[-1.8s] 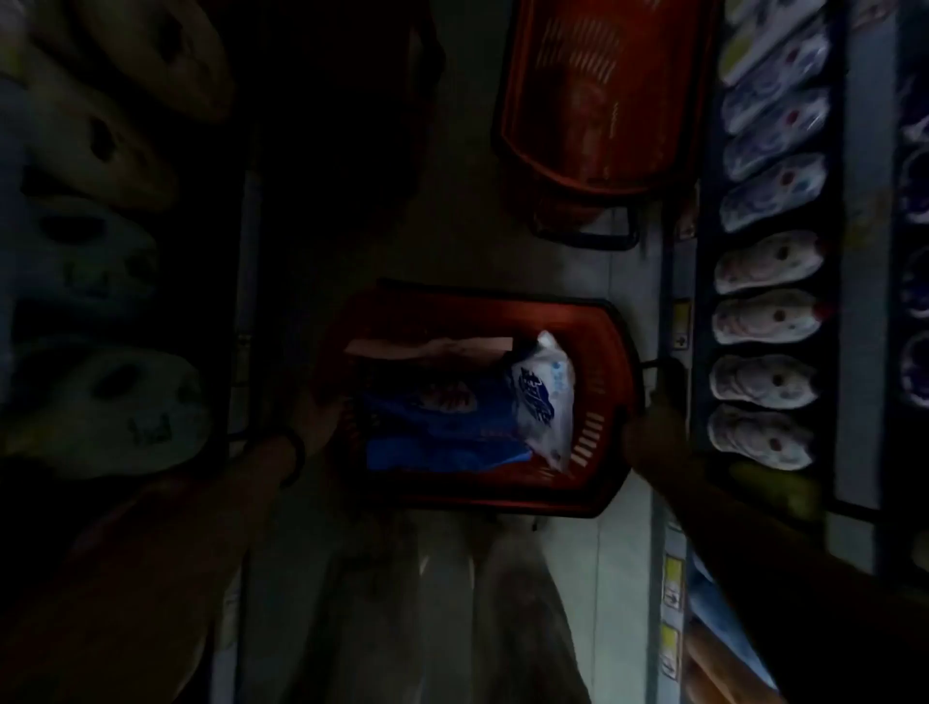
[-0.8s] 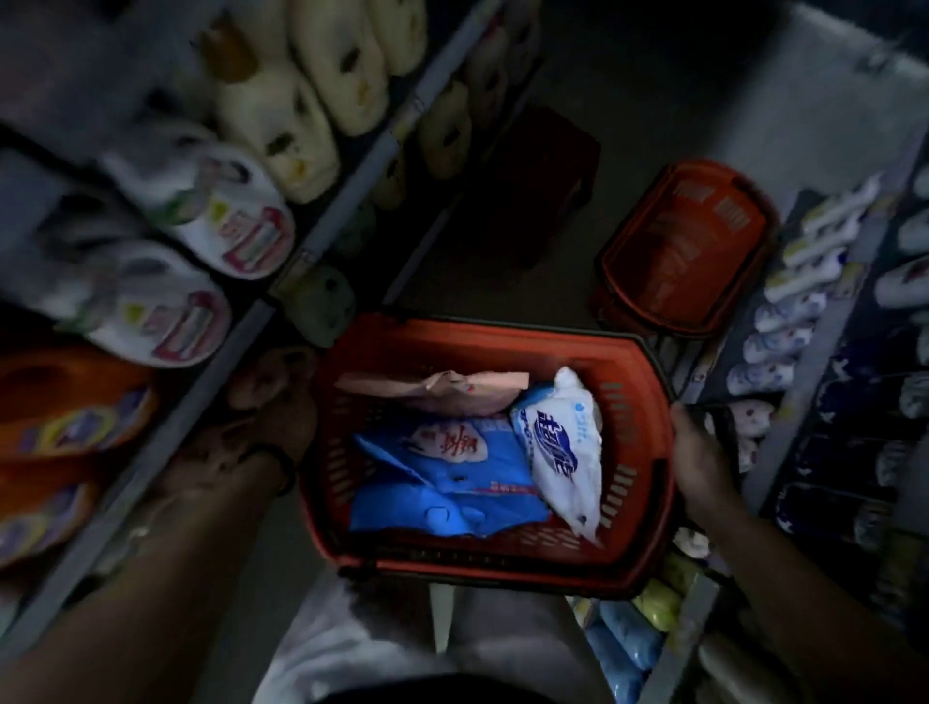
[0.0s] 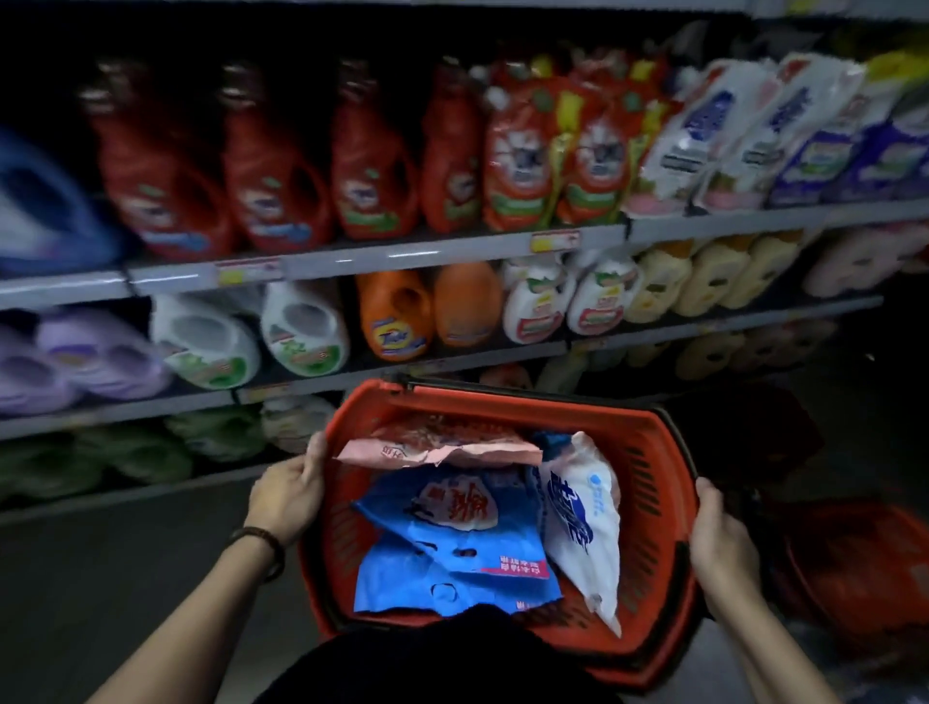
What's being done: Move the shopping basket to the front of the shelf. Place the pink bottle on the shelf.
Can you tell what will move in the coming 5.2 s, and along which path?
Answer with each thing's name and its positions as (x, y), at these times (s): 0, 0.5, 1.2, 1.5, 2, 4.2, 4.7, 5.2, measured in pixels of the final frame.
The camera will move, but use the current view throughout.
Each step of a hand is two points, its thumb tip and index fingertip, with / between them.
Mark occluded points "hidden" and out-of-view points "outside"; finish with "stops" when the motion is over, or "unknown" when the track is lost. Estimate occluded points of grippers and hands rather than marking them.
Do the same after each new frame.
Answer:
red shopping basket: (501, 525) (211, 560) outside outside outside hidden hidden outside
left hand: (325, 432)/(318, 495) outside outside outside outside unknown
right hand: (704, 484)/(690, 495) (361, 388)/(374, 396) outside outside outside unknown

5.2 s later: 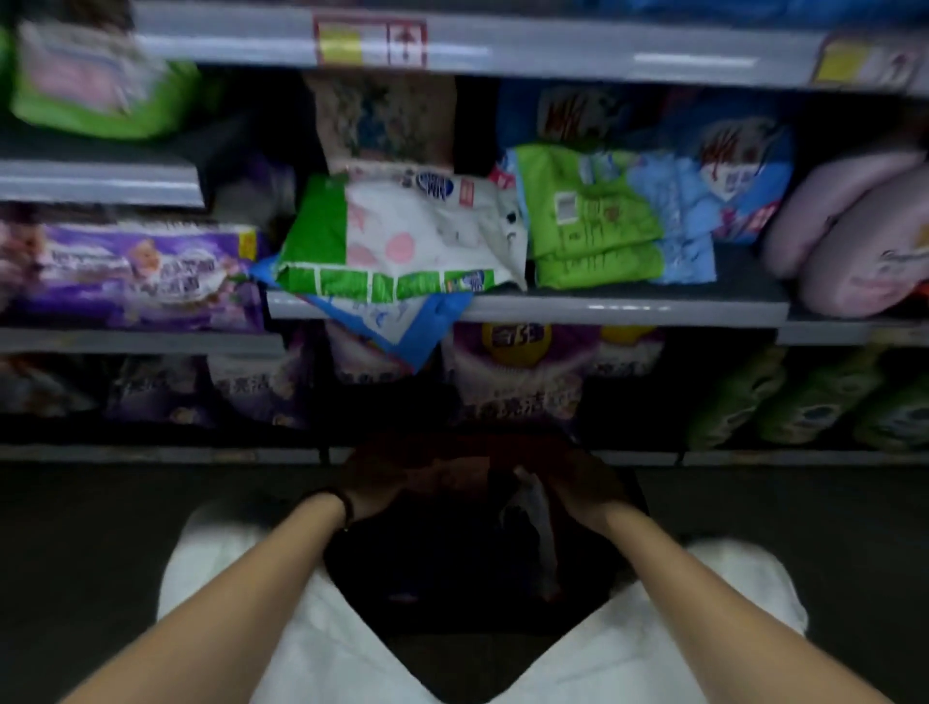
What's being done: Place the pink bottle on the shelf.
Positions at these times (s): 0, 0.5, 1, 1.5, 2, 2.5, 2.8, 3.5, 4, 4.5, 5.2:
left hand: (419, 467)/(410, 453) (412, 267)/(411, 270) outside outside outside outside outside outside outside outside outside
right hand: (524, 462)/(541, 461) (482, 246)/(484, 237) outside outside outside outside outside outside outside outside outside

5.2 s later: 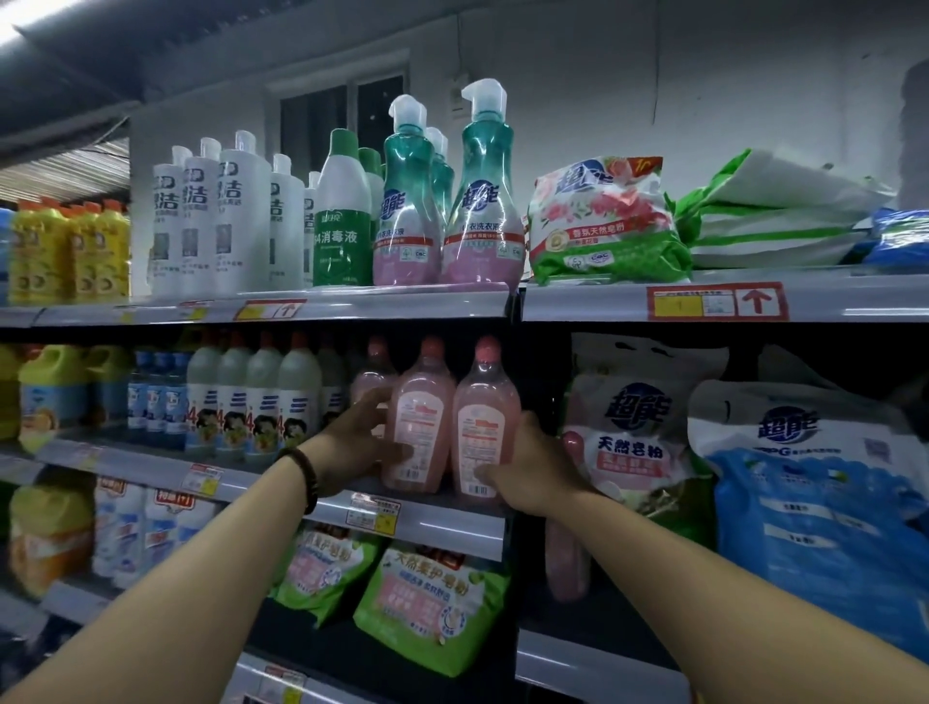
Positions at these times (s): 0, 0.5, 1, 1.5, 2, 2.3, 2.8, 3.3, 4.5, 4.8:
pink bottle: (568, 537) (568, 537) (568, 537) (568, 513) (588, 529) (598, 520) (458, 461) (339, 408) (358, 408) (363, 414)
left hand: (410, 456)/(409, 401) (407, 461)/(408, 406) (405, 462)/(394, 415) (566, 599)/(559, 578) (590, 615)/(551, 554) (643, 619)/(568, 525) (496, 511)/(430, 467) (395, 444)/(291, 379) (388, 468)/(337, 420) (508, 518)/(508, 515)
right hand: (479, 471)/(509, 421) (470, 477)/(490, 442) (478, 465)/(517, 429) (546, 552)/(586, 498) (555, 559)/(597, 509) (565, 532)/(605, 499) (453, 480)/(483, 450) (453, 516)/(436, 464) (438, 564)/(437, 524) (521, 576)/(520, 537)

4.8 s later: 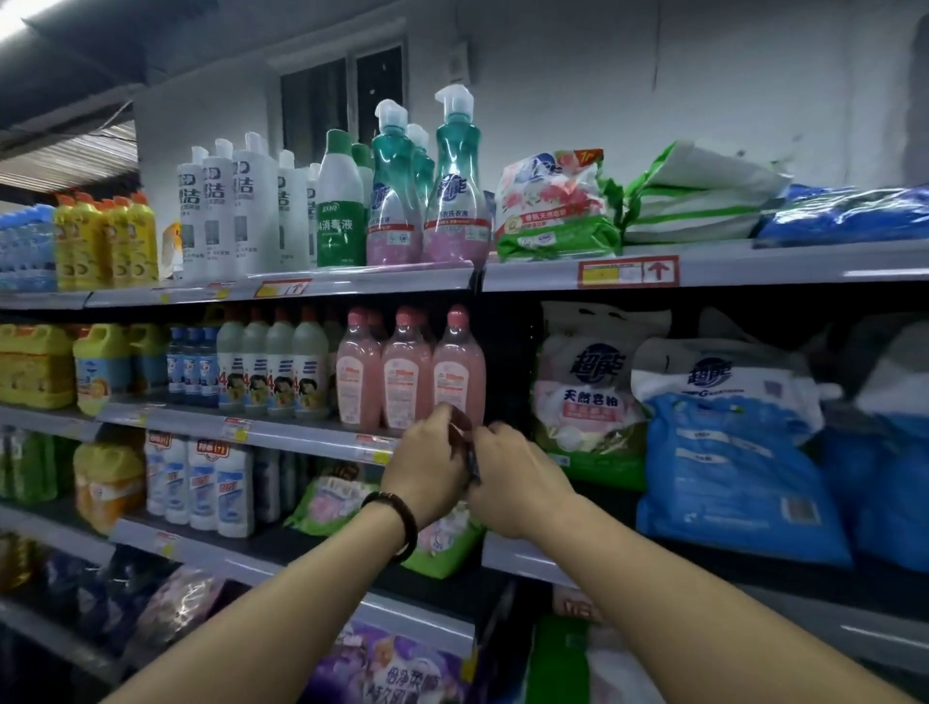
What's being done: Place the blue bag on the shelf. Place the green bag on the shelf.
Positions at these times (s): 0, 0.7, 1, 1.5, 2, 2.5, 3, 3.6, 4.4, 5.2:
blue and white detergent pouch: (733, 447) (720, 440) (715, 442) (719, 442) (927, 463) outside outside outside outside outside
left hand: (464, 438)/(464, 437) (695, 504)/(653, 464) (719, 494)/(673, 447) (722, 523)/(692, 469) outside/(872, 475) outside outside outside outside outside
right hand: (471, 477)/(473, 453) (759, 500)/(784, 473) (766, 473)/(795, 450) (782, 521)/(801, 459) outside outside outside outside outside outside

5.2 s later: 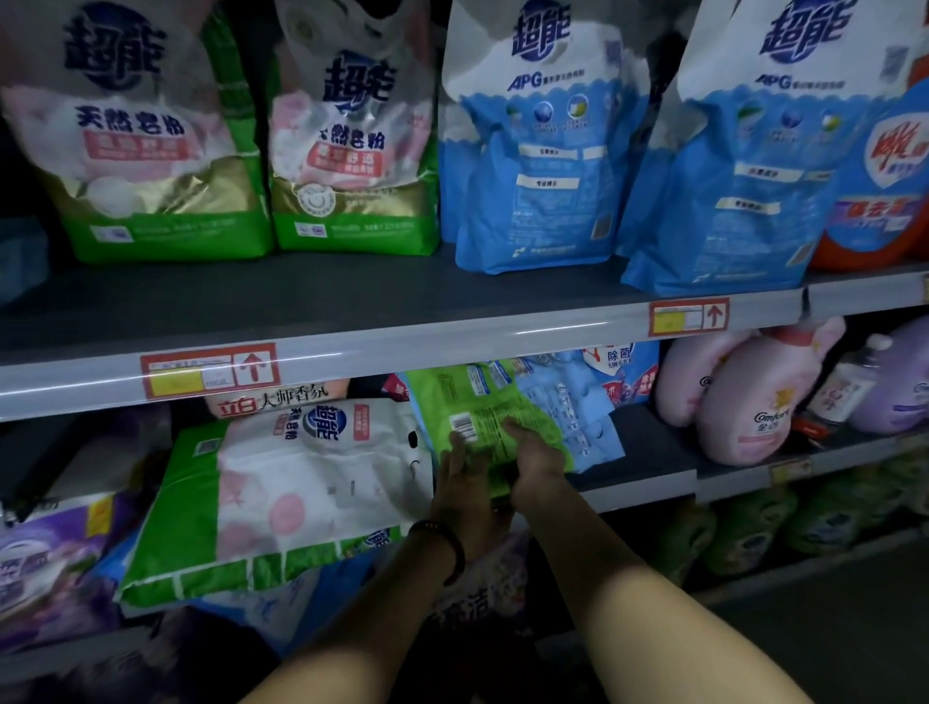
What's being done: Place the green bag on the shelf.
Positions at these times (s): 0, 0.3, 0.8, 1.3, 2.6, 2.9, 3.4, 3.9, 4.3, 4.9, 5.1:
green and light blue bag: (501, 414) (500, 413) (541, 490) (455, 534) outside outside outside outside outside stops
left hand: (513, 503)/(484, 449) (513, 486)/(481, 444) (487, 468)/(461, 452) (361, 622)/(351, 584) outside outside outside outside outside (90, 671)/(128, 604) (311, 641)/(318, 592)
right hand: (491, 416)/(511, 441) (519, 393)/(510, 419) (565, 466)/(570, 466) (504, 625)/(498, 579) outside outside outside outside outside (113, 596)/(146, 562) (352, 583)/(367, 558)

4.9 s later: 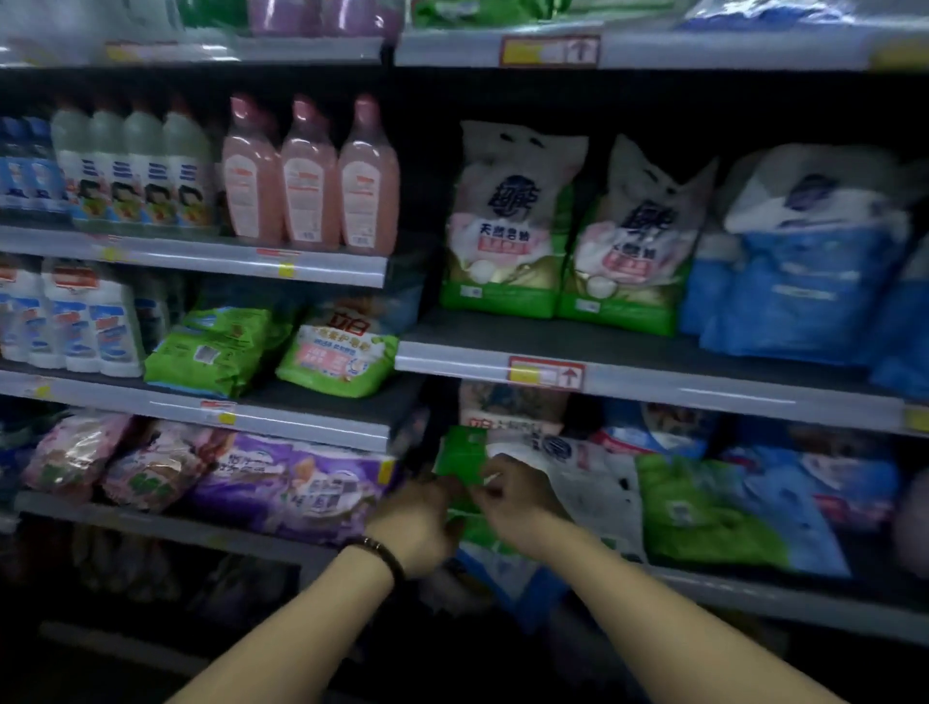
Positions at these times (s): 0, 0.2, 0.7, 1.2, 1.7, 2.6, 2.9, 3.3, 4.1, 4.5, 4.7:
green and light blue bag: (733, 515) (733, 515) (733, 515) (726, 503) (814, 548) (638, 612) (504, 557) (347, 509) (290, 339) (309, 345) (313, 343)
left hand: (462, 518)/(460, 500) (577, 567)/(573, 543) (711, 599)/(698, 547) (711, 598)/(703, 539) (728, 549)/(708, 530) (579, 565)/(571, 548) (455, 528)/(447, 508) (319, 466)/(298, 465) (312, 381)/(276, 339) (320, 396)/(299, 355) (320, 398)/(300, 358)
right hand: (468, 485)/(477, 477) (600, 544)/(607, 535) (742, 561)/(741, 569) (722, 513)/(721, 537) (808, 513)/(807, 508) (679, 555)/(689, 547) (548, 591)/(536, 557) (389, 517)/(405, 474) (313, 329)/(337, 310) (320, 387)/(354, 366) (328, 391)/(356, 364)

